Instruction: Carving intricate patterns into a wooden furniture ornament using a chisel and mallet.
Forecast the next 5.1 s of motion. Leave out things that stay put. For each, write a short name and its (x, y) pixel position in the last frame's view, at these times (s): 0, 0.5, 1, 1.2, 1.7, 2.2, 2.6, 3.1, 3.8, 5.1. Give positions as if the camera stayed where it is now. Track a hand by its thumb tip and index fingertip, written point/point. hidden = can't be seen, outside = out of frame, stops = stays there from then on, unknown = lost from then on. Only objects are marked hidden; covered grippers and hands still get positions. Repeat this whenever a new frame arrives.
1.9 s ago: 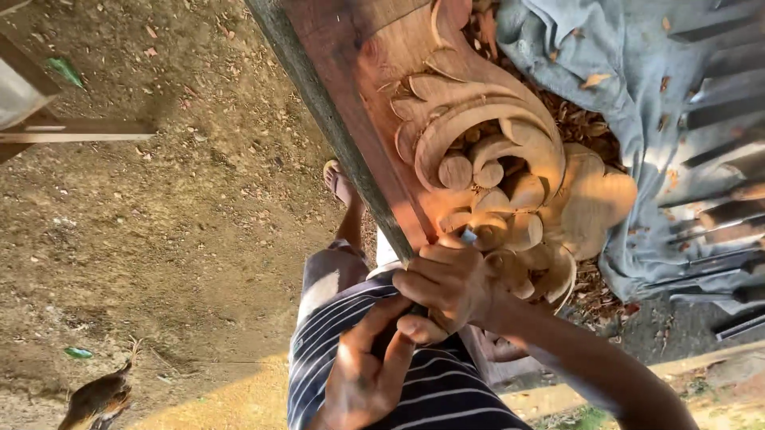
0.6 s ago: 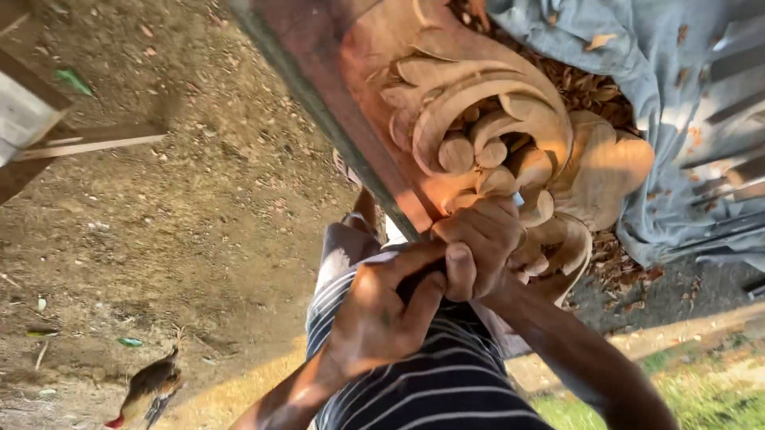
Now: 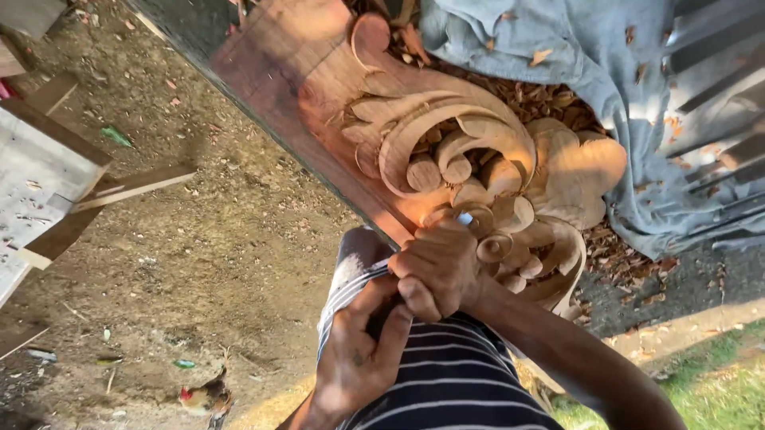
chisel with dark wooden handle: (414, 279) (411, 275) (409, 282) (409, 291) (435, 273) (454, 259) (461, 262) (460, 270) (466, 272) (486, 279)
left hand: (411, 300)/(418, 280) (400, 311)/(408, 286) (398, 308)/(404, 283) (409, 316)/(411, 289) (420, 295)/(429, 280) (434, 276)/(447, 263) (442, 277)/(460, 261) (457, 285)/(465, 273) (458, 288)/(464, 279) (483, 300)/(483, 290)
right hand: (401, 284)/(401, 270) (394, 289)/(401, 267) (400, 291)/(403, 259) (385, 307)/(396, 272) (436, 259)/(427, 253) (463, 240)/(451, 242) (468, 241)/(456, 248) (475, 244)/(459, 250) (472, 252)/(459, 257) (491, 261)/(478, 265)

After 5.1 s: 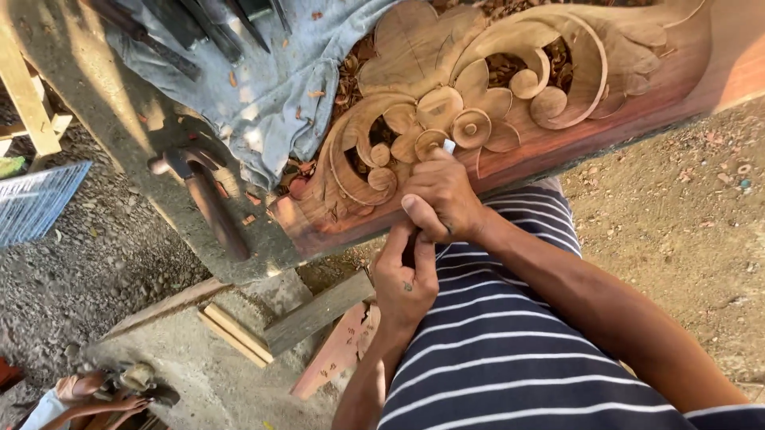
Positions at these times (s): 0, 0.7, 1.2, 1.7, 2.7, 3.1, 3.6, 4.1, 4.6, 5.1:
chisel with dark wooden handle: (423, 216) (425, 215) (424, 220) (415, 241) (421, 246) (426, 250) (423, 243) (416, 237) (417, 228) (411, 260)
left hand: (428, 233)/(429, 224) (430, 234)/(433, 218) (431, 235)/(429, 214) (420, 259)/(422, 246) (428, 264)/(427, 252) (433, 268)/(429, 256) (434, 260)/(429, 248) (422, 251)/(422, 239) (427, 247)/(421, 230) (418, 281)/(414, 263)
right hand: (405, 208)/(420, 211) (413, 209)/(427, 210) (416, 211)/(424, 214) (394, 249)/(418, 234) (401, 252)/(424, 240) (404, 256)/(428, 243) (400, 245)/(424, 235) (397, 234)/(420, 224) (400, 229)/(422, 220) (394, 267)/(418, 247)

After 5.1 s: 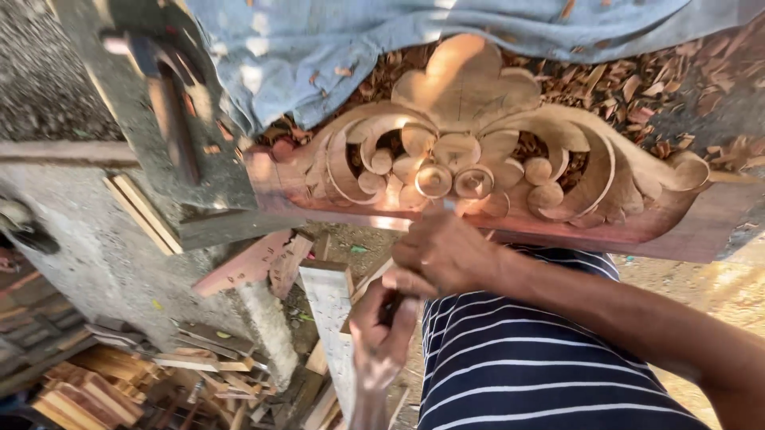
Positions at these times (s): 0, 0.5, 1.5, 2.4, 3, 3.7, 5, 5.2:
chisel with dark wooden handle: (410, 277) (384, 242) (387, 184) (381, 180) (427, 167) (408, 167) (448, 178) (447, 181)
left hand: (410, 299)/(410, 279) (373, 260)/(382, 233) (377, 188)/(385, 174) (371, 183)/(379, 171) (412, 161)/(425, 153) (405, 163)/(415, 152) (452, 173)/(461, 165) (454, 177)/(465, 167)
right hand: (393, 281)/(420, 266) (372, 276)/(390, 229) (355, 194)/(394, 168) (352, 186)/(388, 158) (393, 161)/(425, 146) (381, 166)/(415, 146) (418, 174)/(452, 157) (423, 174)/(460, 155)

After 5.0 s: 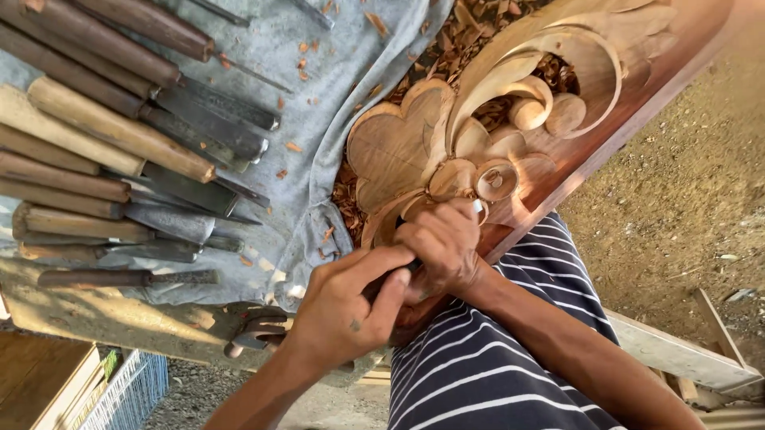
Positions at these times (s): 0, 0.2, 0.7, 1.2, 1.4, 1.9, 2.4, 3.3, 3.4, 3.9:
chisel with dark wooden handle: (409, 264) (408, 271) (422, 262) (360, 320) (360, 310) (232, 392) outside (498, 299) (467, 268) (206, 369)
left hand: (401, 273)/(405, 253) (404, 278)/(408, 255) (413, 277)/(416, 255) (334, 334)/(321, 304) (307, 320)/(296, 289) (145, 429)/(113, 383) (209, 420)/(170, 403) (572, 339)/(529, 283) (552, 298)/(495, 264) (236, 390)/(131, 265)
right hand: (388, 270)/(401, 233) (391, 269)/(404, 230) (396, 272)/(412, 238) (372, 338)/(370, 290) (392, 359)/(364, 312) (651, 105)/(712, 64) (680, 92)/(748, 28) (585, 119)/(602, 37) (571, 118)/(580, 37) (633, 71)/(584, 61)

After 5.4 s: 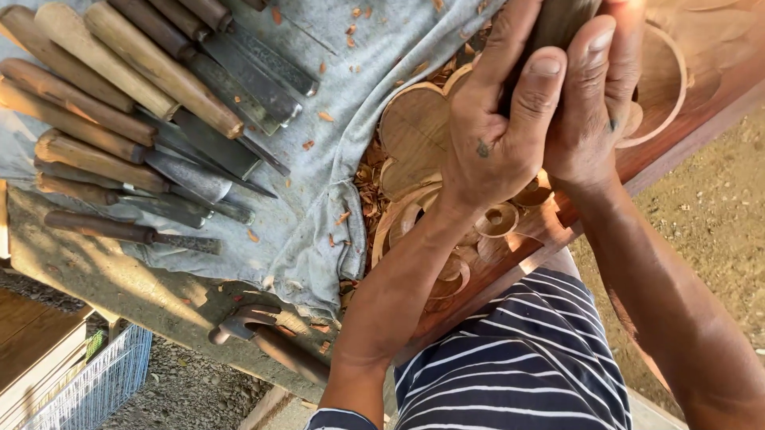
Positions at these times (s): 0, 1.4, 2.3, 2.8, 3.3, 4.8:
chisel with dark wooden handle: (540, 54) (532, 77) (543, 62) (558, 53) (518, 95) (510, 96)
left hand: (545, 74)/(531, 28) (528, 100)/(519, 51) (538, 92)/(530, 43) (558, 78)/(542, 33) (516, 119)/(503, 65) (499, 126)/(482, 67)
right hand: (598, 49)/outside (579, 74)/(560, 23) (588, 66)/(569, 28) (604, 62)/(582, 8) (556, 100)/(543, 44) (535, 111)/(529, 34)

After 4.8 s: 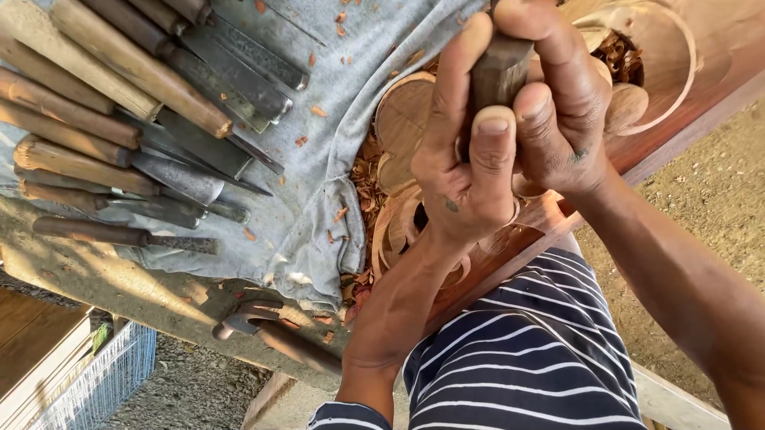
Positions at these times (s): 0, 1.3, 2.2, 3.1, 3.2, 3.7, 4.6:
chisel with dark wooden handle: (497, 90) (477, 148) (240, 325) (344, 83) (346, 81) (357, 88) (295, 147)
left hand: (488, 126)/(465, 58) (450, 151)/(431, 71) (187, 339)/(155, 266) (343, 119)/(294, 62) (348, 118)/(297, 64) (361, 126)/(322, 58) (238, 146)/(198, 64)
right hand: (527, 106)/(516, 17) (511, 121)/(476, 46) (488, 284)/(500, 260) (385, 91)/(345, 4) (388, 83)/(350, 5) (391, 107)/(358, 21) (432, 122)/(389, 9)

